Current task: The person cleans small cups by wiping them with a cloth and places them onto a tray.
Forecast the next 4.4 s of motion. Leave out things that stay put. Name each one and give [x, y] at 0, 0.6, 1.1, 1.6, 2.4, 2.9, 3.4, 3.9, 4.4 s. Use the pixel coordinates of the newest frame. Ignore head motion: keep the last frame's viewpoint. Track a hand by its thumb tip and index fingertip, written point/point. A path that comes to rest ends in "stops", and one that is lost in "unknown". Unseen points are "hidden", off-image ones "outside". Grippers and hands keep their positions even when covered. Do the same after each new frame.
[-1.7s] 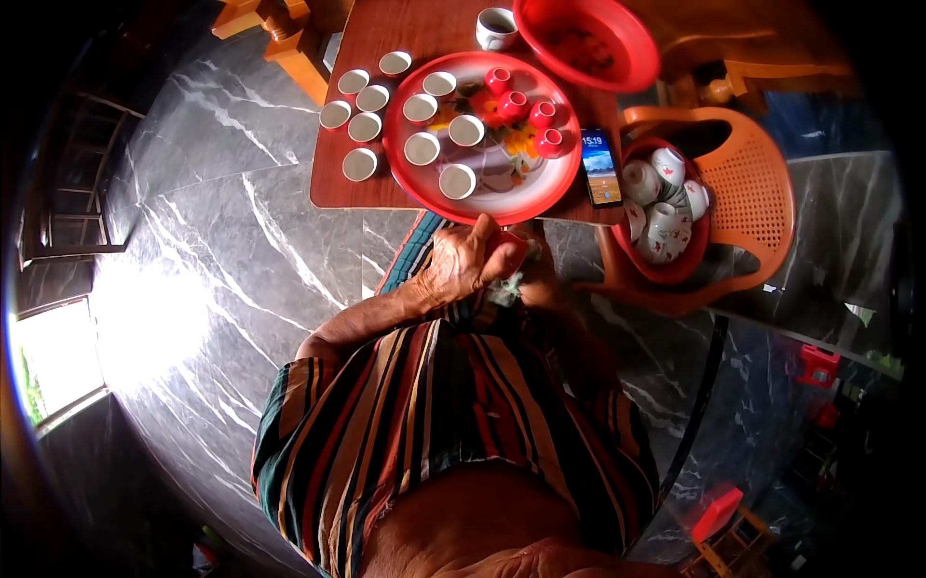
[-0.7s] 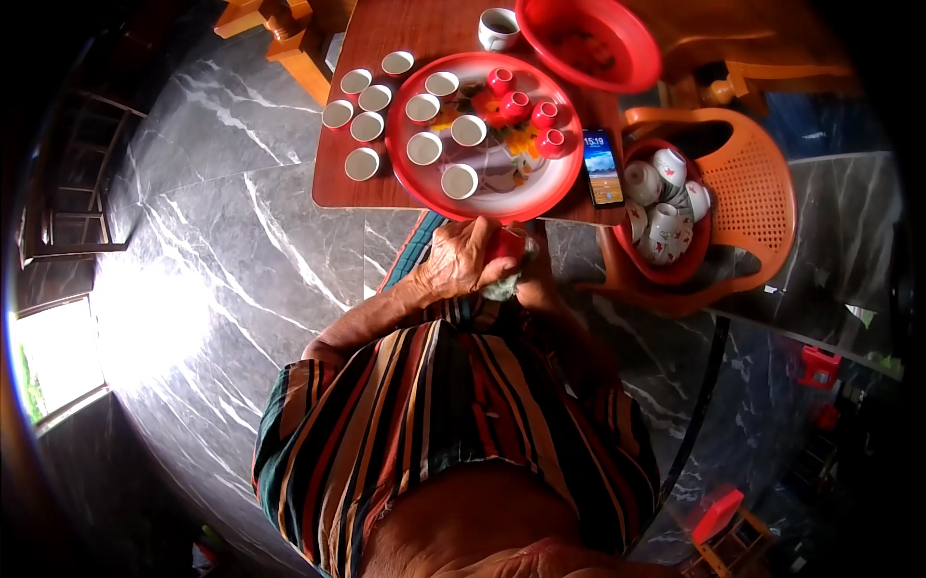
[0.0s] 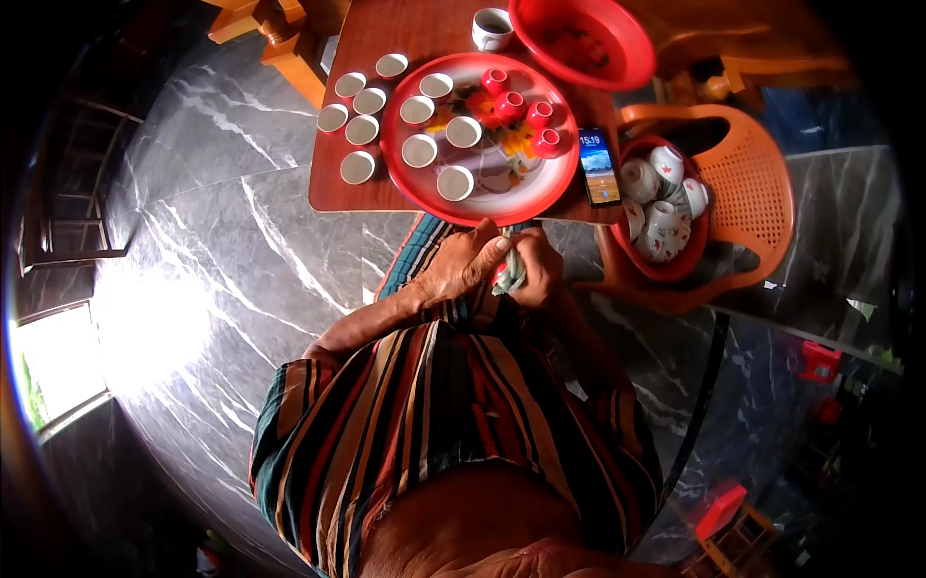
pale green cloth: [511, 270] [503, 291] [514, 254] [530, 249] [514, 252] [504, 280] [542, 239] [534, 255] [543, 266]
small red cup with white interior: [502, 264] [504, 254] [503, 254] [479, 213] [490, 231] [491, 241] [498, 228] [513, 257] [509, 176]
left hand: [504, 242]/[498, 243] [501, 241]/[491, 234] [501, 229]/[491, 226] [461, 186]/[476, 214] [492, 255]/[502, 216] [482, 211]/[493, 229] [506, 250]/[503, 212] [519, 250]/[509, 255] [506, 193]/[508, 158]
right hand: [500, 263]/[512, 240] [485, 283]/[483, 251] [495, 251]/[504, 230] [519, 253]/[514, 236] [521, 219]/[515, 219] [494, 282]/[497, 257] [567, 226]/[558, 215] [510, 254]/[519, 233] [549, 261]/[535, 252]

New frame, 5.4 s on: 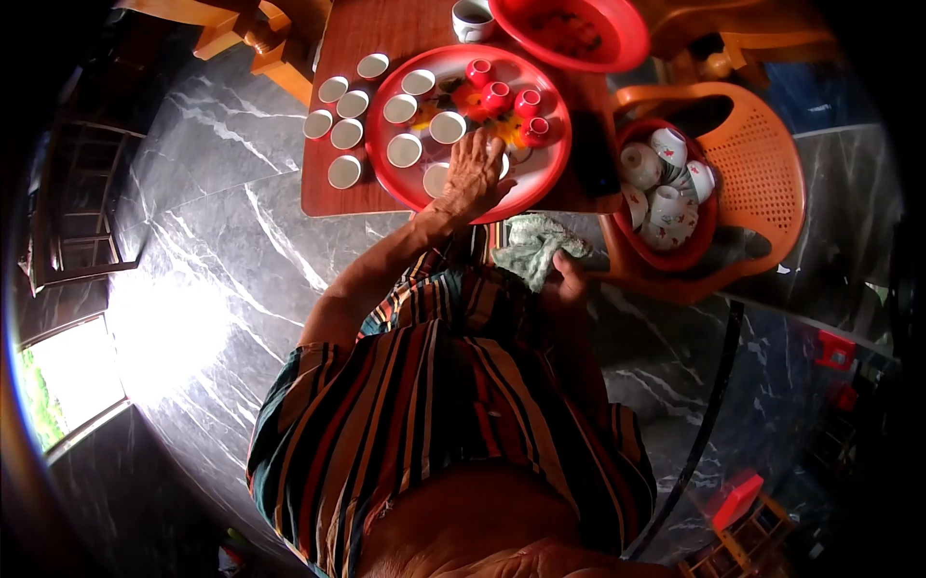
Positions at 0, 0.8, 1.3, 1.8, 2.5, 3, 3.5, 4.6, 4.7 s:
pale green cloth: [535, 247] [601, 213] [529, 231] [530, 275] [528, 256] [524, 258] [496, 288] [510, 295] [507, 293]
small red cup with white interior: [535, 130] [550, 177] [512, 240] [527, 230] [518, 231] [505, 249] [506, 238] [509, 250] [505, 251]
left hand: [510, 178]/[501, 142] [545, 148]/[550, 170] [515, 206]/[526, 232] [525, 264]/[524, 203] [518, 257]/[511, 218] [501, 240]/[496, 219] [497, 266]/[497, 217] [496, 279]/[501, 232] [497, 280]/[497, 224]
right hand: [556, 252]/[541, 247] [657, 219]/[636, 189] [532, 231]/[536, 204] [529, 224]/[521, 212] [522, 228]/[522, 214] [520, 239]/[530, 209] [497, 240]/[497, 225] [522, 226]/[494, 244] [510, 239]/[496, 247]

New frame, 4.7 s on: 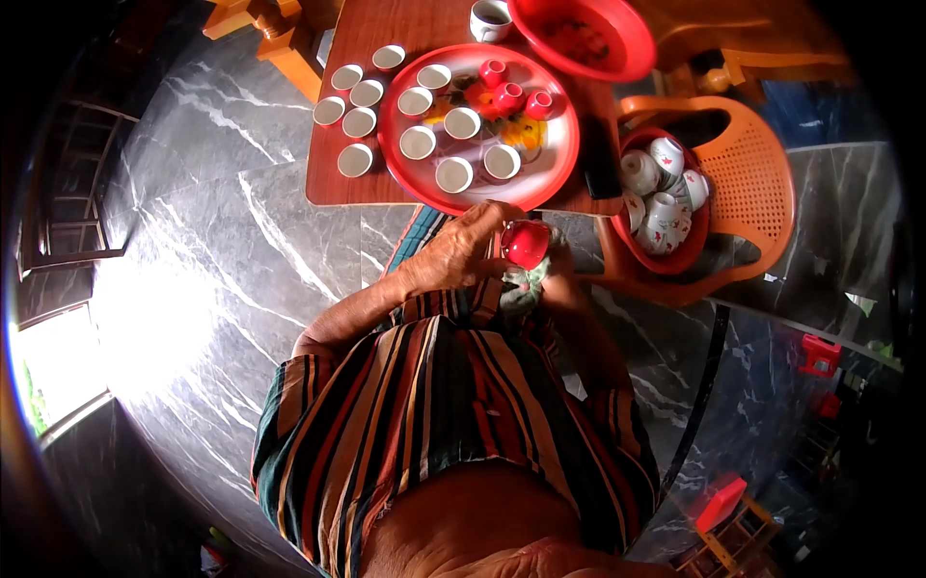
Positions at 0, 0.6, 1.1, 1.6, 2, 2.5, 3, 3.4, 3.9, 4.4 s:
pale green cloth: [522, 286] [535, 258] [539, 260] [519, 282] [551, 253] [530, 276] [537, 258] [540, 252] [540, 257] [531, 267]
left hand: [517, 272]/[520, 218] [521, 270]/[512, 225] [514, 240]/[506, 232] [509, 275]/[515, 221] [527, 269]/[524, 224] [520, 259]/[515, 218] [519, 233]/[517, 244] [520, 264]/[517, 218] [525, 253]/[524, 239] [521, 261]/[516, 213]
right hand: [528, 234]/[513, 241] [503, 255]/[515, 223] [522, 253]/[537, 229] [512, 258]/[506, 238] [519, 253]/[527, 233] [521, 233]/[511, 229] [518, 262]/[537, 227] [510, 243]/[527, 222] [530, 251]/[543, 226] [524, 235]/[521, 222]

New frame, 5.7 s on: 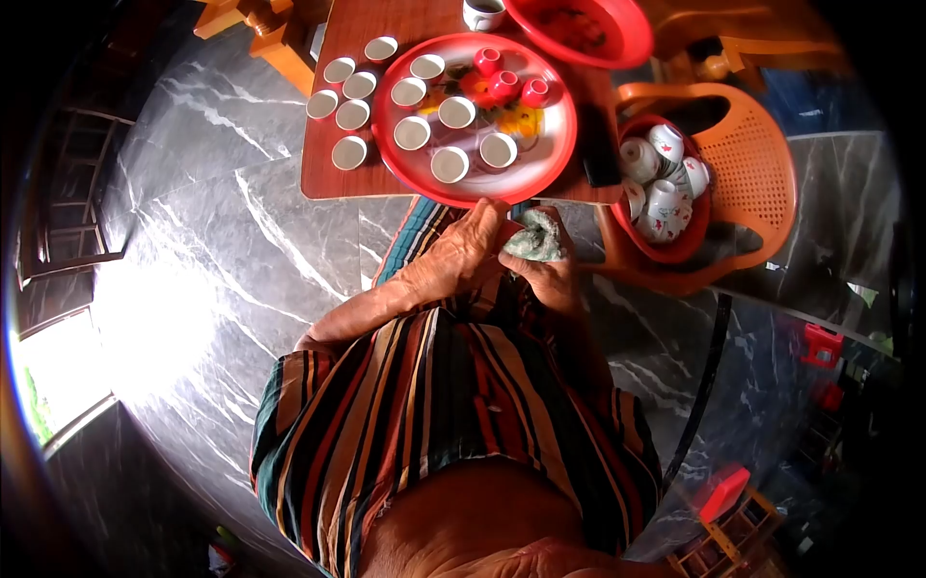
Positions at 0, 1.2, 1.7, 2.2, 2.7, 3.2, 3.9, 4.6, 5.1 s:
pale green cloth: [535, 237] [548, 229] [538, 235] [544, 240] [538, 230] [519, 253] [551, 247] [560, 241] [567, 238]
small red cup with white interior: [509, 231] [513, 207] [518, 220] [512, 211] [504, 218] [496, 224] [518, 111] [513, 114] [510, 116]
small red cup with white interior: [535, 92] [535, 92] [535, 92] [535, 92] [535, 92] [535, 92] [535, 92] [535, 92] [550, 78]
left hand: [500, 255]/[508, 200] [510, 231]/[513, 203] [499, 247]/[517, 206] [495, 198]/[518, 205] [503, 239]/[526, 202] [489, 201]/[504, 203] [520, 124]/[518, 89] [535, 112]/[535, 77] [555, 85]/[555, 64]
right hand: [502, 247]/[518, 220] [523, 225]/[525, 214] [530, 217]/[524, 206] [515, 239]/[521, 224] [527, 205]/[527, 197] [489, 251]/[505, 231] [575, 237]/[551, 222] [585, 252]/[568, 215] [587, 249]/[584, 220]

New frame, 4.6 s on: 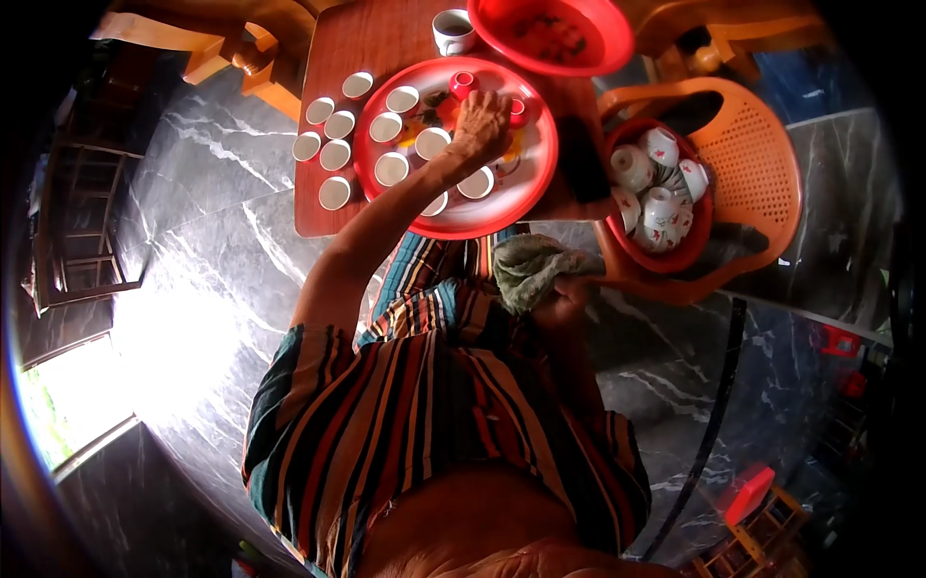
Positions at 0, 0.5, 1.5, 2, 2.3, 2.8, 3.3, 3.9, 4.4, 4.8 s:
pale green cloth: [535, 270] [546, 264] [548, 263] [526, 289] [529, 260] [532, 272] [512, 293] [503, 287] [501, 305] [502, 275]
small red cup with white interior: [515, 111] [524, 96] [526, 223] [503, 279] [507, 254] [511, 272] [509, 269] [490, 281] [492, 261] [484, 279]
left hand: [510, 135]/[505, 99] [530, 103]/[528, 82] [528, 235]/[525, 208] [505, 240]/[517, 264] [515, 266]/[502, 233] [511, 276]/[504, 256] [502, 288]/[497, 252] [487, 266]/[490, 263] [475, 291]/[476, 245] [477, 258]/[476, 271]
right hand: [562, 280]/[544, 242] [567, 275]/[564, 244] [532, 257]/[538, 243] [511, 287]/[519, 248] [501, 258]/[503, 235] [512, 268]/[522, 244] [497, 256]/[505, 242] [495, 282]/[498, 251] [478, 259]/[472, 251] [488, 273]/[488, 246]

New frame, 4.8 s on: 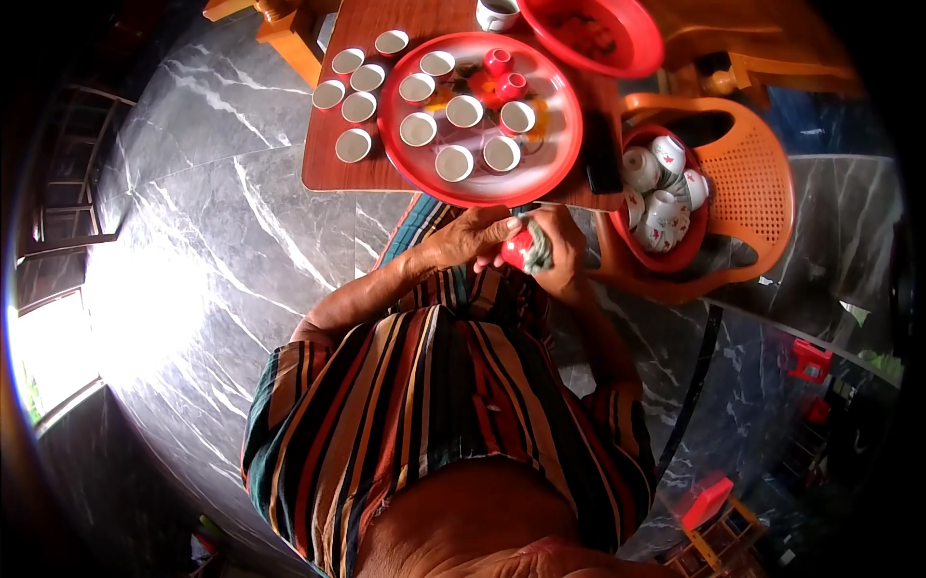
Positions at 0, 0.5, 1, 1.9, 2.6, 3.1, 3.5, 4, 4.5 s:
pale green cloth: [537, 246] [518, 273] [524, 252] [531, 246] [512, 275] [523, 242] [530, 250] [510, 242] [538, 214]
small red cup with white interior: [518, 247] [525, 231] [508, 242] [512, 246] [523, 229] [504, 233] [484, 191] [475, 237] [496, 235]
left hand: [520, 224]/[509, 238] [512, 255]/[516, 210] [516, 245]/[511, 238] [513, 243]/[504, 237] [505, 245]/[515, 202] [512, 245]/[501, 220] [477, 187]/[485, 169] [482, 202]/[507, 194] [477, 189]/[508, 207]
right hand: [520, 242]/[529, 214] [515, 226]/[512, 221] [517, 238]/[524, 214] [509, 246]/[521, 212] [505, 225]/[498, 217] [502, 226]/[519, 205] [537, 210]/[528, 216] [485, 232]/[494, 203] [539, 183]/[528, 190]

